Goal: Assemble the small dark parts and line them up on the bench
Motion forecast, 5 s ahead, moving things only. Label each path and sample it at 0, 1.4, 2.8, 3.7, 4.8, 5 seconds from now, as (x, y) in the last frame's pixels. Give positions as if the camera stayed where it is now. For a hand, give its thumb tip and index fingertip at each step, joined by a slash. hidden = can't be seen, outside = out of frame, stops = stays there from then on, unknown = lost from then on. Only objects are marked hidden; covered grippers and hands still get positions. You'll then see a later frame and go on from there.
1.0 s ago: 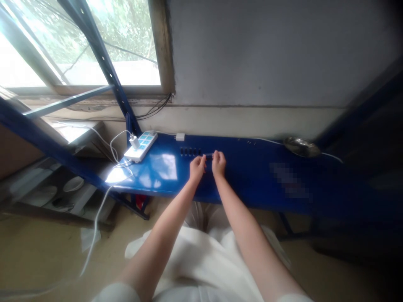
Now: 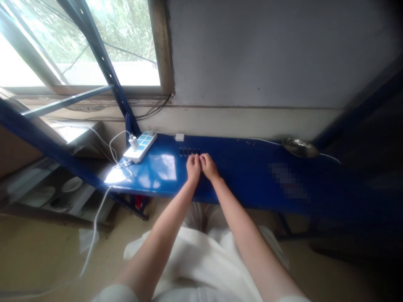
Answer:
small dark stick-shaped part: (200, 157) (198, 160) (220, 147) stops
right hand: (201, 158)/(199, 159) (199, 160)/(197, 160) (220, 149)/(220, 149) (223, 150)/(222, 149) (198, 158)/(198, 152) (198, 157)/(198, 152)

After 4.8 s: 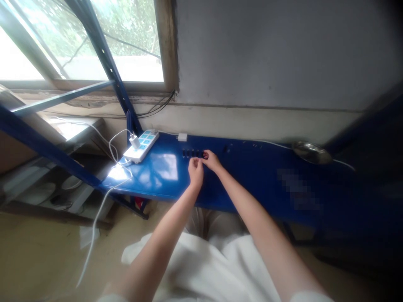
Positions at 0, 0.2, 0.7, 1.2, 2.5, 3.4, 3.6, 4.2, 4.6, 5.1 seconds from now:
small dark stick-shaped part: (204, 154) (204, 154) (205, 155) (219, 161) (216, 162) (209, 163) (208, 163) (207, 165) (205, 166) (212, 166)
left hand: (201, 160)/(201, 161) (200, 160)/(201, 161) (201, 160)/(201, 162) (211, 161)/(209, 156) (206, 159)/(207, 164) (207, 159)/(207, 161) (207, 160)/(208, 161) (202, 159)/(207, 159) (201, 163)/(205, 160) (201, 161)/(203, 160)
right hand: (201, 159)/(201, 153) (201, 159)/(201, 154) (203, 157)/(201, 153) (219, 161)/(213, 154) (226, 158)/(222, 164) (212, 163)/(209, 163) (210, 163)/(208, 164) (207, 166)/(204, 166) (205, 168)/(203, 168) (209, 164)/(208, 164)

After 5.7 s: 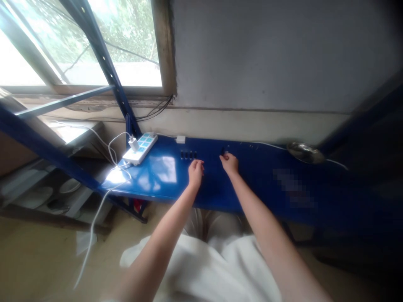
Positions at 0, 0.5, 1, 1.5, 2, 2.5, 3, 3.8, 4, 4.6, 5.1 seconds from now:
small dark stick-shaped part: (195, 155) (195, 155) (195, 155) (195, 155) (196, 156) (197, 156) (208, 158) (213, 162) stops
left hand: (200, 163)/(204, 164) (201, 163)/(204, 164) (202, 163)/(205, 164) (201, 162)/(204, 164) (189, 161)/(193, 167) (190, 161)/(194, 166) (204, 161)/(201, 158) (207, 163)/(206, 160) (208, 163)/(208, 161) (209, 163)/(209, 163) (206, 160)/(206, 172)
right hand: (221, 157)/(221, 158) (222, 156)/(222, 156) (225, 157)/(225, 158) (219, 159)/(218, 157) (195, 161)/(195, 155) (195, 159)/(194, 159) (206, 158)/(204, 153) (217, 164)/(215, 154) (219, 161)/(216, 163) (220, 161)/(217, 167) (219, 161)/(216, 167)

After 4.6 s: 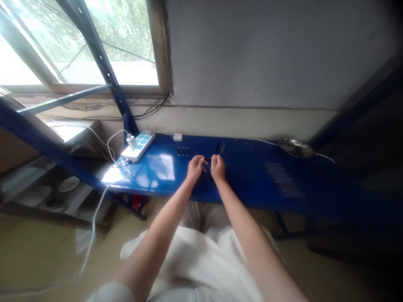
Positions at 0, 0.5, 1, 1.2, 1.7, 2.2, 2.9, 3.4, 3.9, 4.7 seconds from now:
small dark stick-shaped part: (208, 159) (207, 158) (206, 158) (207, 158) (207, 156) (202, 160) (201, 160) (209, 157) (218, 153) (218, 152)
left hand: (204, 158)/(204, 159) (201, 156)/(202, 167) (197, 155)/(198, 161) (196, 155)/(197, 161) (200, 156)/(200, 161) (199, 156)/(200, 161) (199, 158)/(198, 159) stops
right hand: (215, 156)/(213, 162) (214, 156)/(212, 162) (211, 156)/(208, 157) (208, 157)/(207, 159) (209, 157)/(208, 156) (202, 162)/(200, 161) (200, 163)/(198, 161) (207, 158)/(207, 159) (218, 154)/(218, 155) (217, 153)/(217, 154)

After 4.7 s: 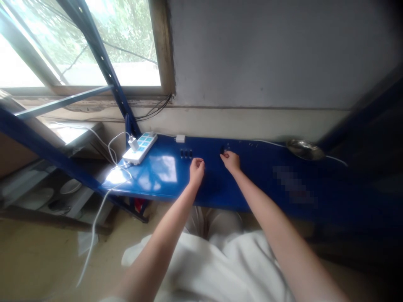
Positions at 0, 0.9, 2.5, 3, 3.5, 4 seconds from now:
left hand: (203, 163)/(203, 161) (203, 163)/(203, 162) (206, 161)/(205, 162) (196, 140)/(198, 137) (190, 152)/(191, 151) (192, 151)/(193, 152)
right hand: (222, 156)/(221, 157) (227, 158)/(227, 157) (214, 159)/(212, 158) stops

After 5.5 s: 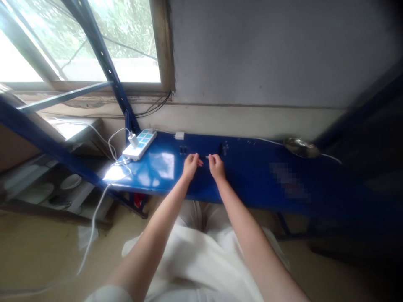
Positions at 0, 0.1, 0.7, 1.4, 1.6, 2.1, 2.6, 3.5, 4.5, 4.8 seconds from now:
small dark stick-shaped part: (204, 157) (207, 157) (212, 153) (205, 156) (204, 156) (203, 158) (201, 159) (210, 157) (221, 156) (221, 155)
right hand: (210, 156)/(209, 160) (211, 155)/(210, 160) (216, 155)/(214, 156) (209, 157)/(207, 156) (207, 158)/(206, 156) (205, 159)/(203, 159) (202, 161)/(201, 161) (207, 157)/(208, 158) (220, 157)/(221, 158) (220, 157)/(221, 158)

